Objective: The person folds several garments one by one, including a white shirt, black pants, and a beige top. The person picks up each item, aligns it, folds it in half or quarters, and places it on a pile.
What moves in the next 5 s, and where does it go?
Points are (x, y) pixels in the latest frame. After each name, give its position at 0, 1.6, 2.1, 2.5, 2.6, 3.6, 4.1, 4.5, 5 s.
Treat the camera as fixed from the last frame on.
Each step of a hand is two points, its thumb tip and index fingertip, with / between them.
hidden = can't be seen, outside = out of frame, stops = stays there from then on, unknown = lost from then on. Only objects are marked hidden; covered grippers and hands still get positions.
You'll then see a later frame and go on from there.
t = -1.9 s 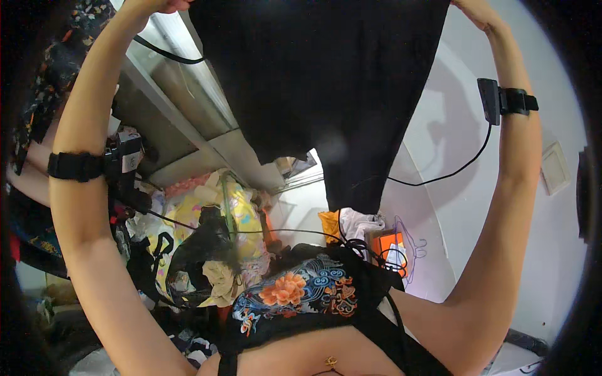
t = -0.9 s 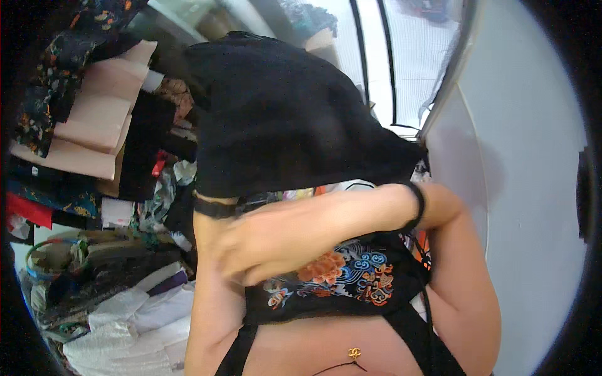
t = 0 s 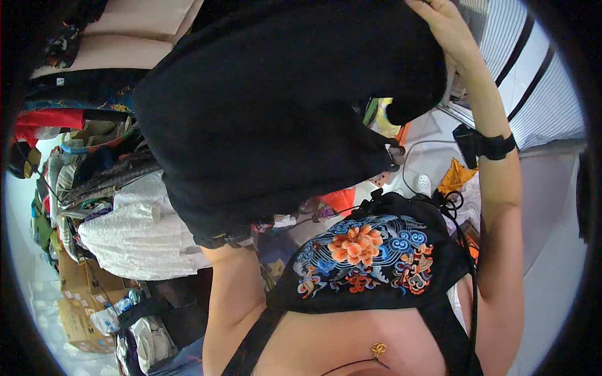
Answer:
black pants: (282, 113) (347, 18) (330, 47) (307, 50) (311, 54) (326, 55) (371, 68) (446, 107) (502, 153)
left hand: (216, 160)/(205, 141) outside outside (138, 5)/outside (138, 16)/outside (166, 21)/(180, 11) (359, 29)/(374, 12) (443, 91)/(449, 61) (415, 92)/(432, 84)

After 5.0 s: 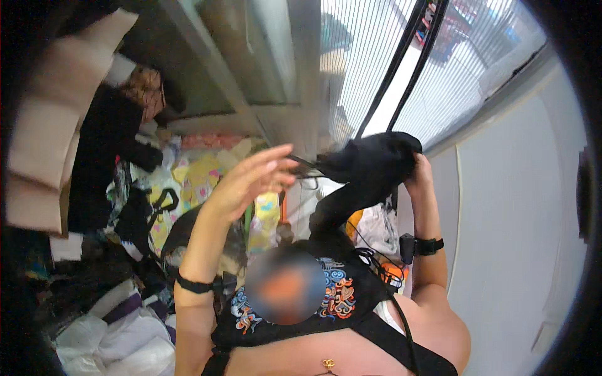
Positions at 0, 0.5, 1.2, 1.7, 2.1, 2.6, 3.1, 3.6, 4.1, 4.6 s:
black pants: (372, 169) (413, 140) hidden hidden hidden hidden hidden hidden hidden hidden
beige drawstring shorts: (231, 253) (231, 253) (231, 253) (231, 253) (231, 253) (231, 253) (200, 277) (209, 251) (176, 269) (137, 363)
black plastic bag: (193, 240) (193, 240) (193, 240) (193, 240) (193, 240) (193, 240) (159, 270) (163, 253) (180, 315) (180, 315)
left hand: (274, 163)/(288, 149) (236, 202)/(245, 197) (224, 238)/(232, 228) (229, 249)/(236, 239) (220, 265)/(226, 255) (199, 293)/(196, 287) (202, 264)/(193, 261) (217, 256)/(213, 255) (215, 284)/(211, 269) (178, 370)/(180, 351)
right hand: (412, 151)/(402, 145) (441, 141)/(429, 134) (376, 50)/(371, 50) (385, 72)/(383, 66) (413, 147)/(410, 144) (243, 253)/(239, 246) (239, 230)/(232, 234) (246, 208)/(237, 211) (192, 230)/(191, 223) (130, 290)/(127, 279)

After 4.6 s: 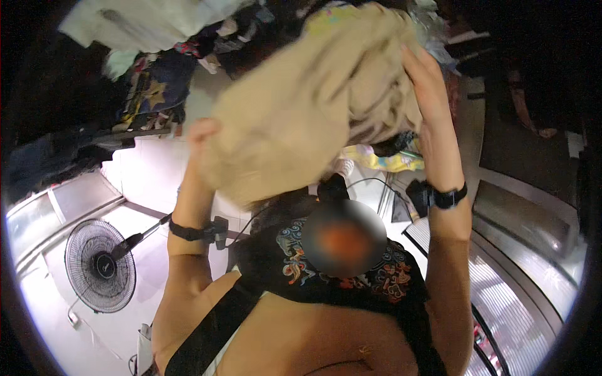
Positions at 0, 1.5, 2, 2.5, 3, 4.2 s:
beige drawstring shorts: (310, 103) (125, 85) (113, 119) (147, 97) (163, 96) (120, 145)
left hand: (221, 127)/(246, 110) (199, 113)/(157, 99) (52, 110)/(41, 102) (74, 103)/(64, 83) (86, 106)/(90, 96) (66, 156)/(61, 158)

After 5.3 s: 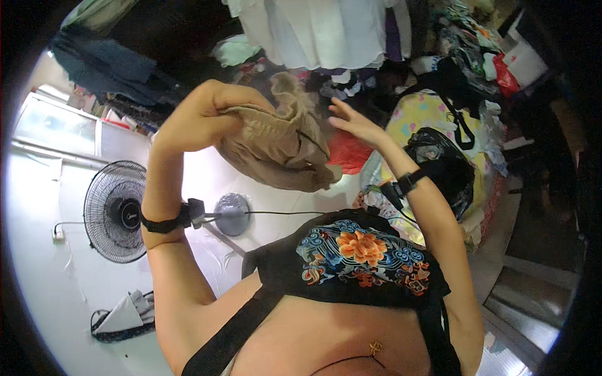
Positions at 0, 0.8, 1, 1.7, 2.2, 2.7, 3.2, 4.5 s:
beige drawstring shorts: (277, 141) (285, 111) (299, 99) (328, 105) (321, 119) (368, 113) (459, 139) (479, 168)
left hand: (230, 132)/(265, 117) (215, 91)/(222, 86) (260, 78)/(265, 82) (311, 65)/(304, 44) (329, 85)/(330, 73) (279, 160)/(268, 144) (359, 177)/(359, 167) (389, 137)/(390, 153)
right hand: (330, 120)/(333, 100) (317, 27)/(325, 28) (314, 46)/(322, 43) (370, 43)/(361, 31) (345, 100)/(346, 48) (433, 81)/(424, 43) unknown

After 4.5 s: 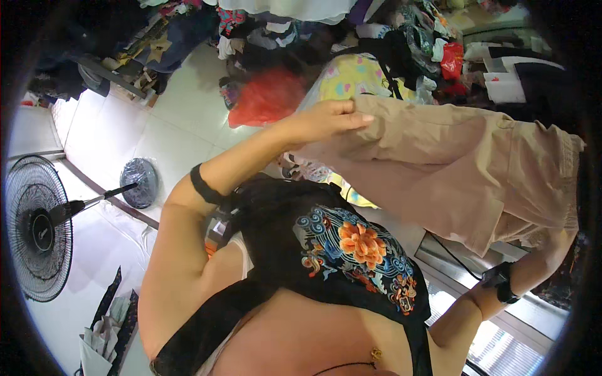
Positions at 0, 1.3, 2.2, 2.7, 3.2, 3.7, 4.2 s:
beige drawstring shorts: (456, 169) (367, 72) (330, 119) (296, 64) (317, 89) (326, 122) (289, 83)
left hand: (363, 114)/(353, 128) (249, 25)/(249, 19) (315, 103)/(330, 88) (252, 79)/(247, 25) (310, 107)/(325, 65) (279, 64)/(288, 70) (245, 148)/(253, 154)
right hand: (551, 223)/(564, 208) (474, 77)/(476, 58) (400, 115)/(372, 104) (368, 94)/(362, 85) (377, 105)/(399, 89) (340, 93)/(346, 94) (317, 9)/(302, 15)

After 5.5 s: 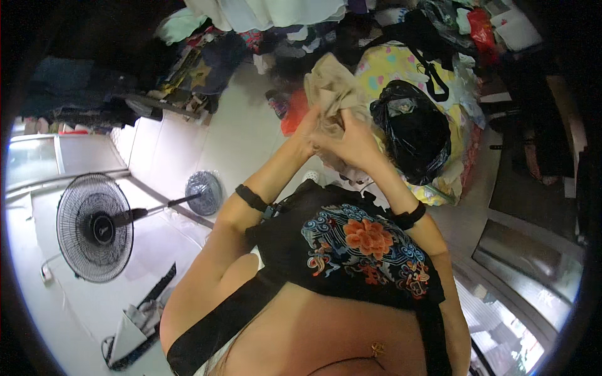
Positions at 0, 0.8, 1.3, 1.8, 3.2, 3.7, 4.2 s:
beige drawstring shorts: (336, 99) (380, 139) (399, 143) (252, 115) (137, 57) (146, 54) (146, 54)
left hand: (321, 98)/(341, 102) (311, 105)/(330, 111) (299, 132)/(309, 124) (195, 122)/(210, 114) (143, 68)/(153, 64) (175, 69)/(179, 68) (270, 76)/(274, 77)
right hand: (317, 140)/(337, 111) (385, 145)/(382, 126) (372, 126)/(361, 123) (354, 121)/(348, 118) (286, 112)/(286, 108) (291, 129)/(297, 125) (364, 144)/(367, 138)

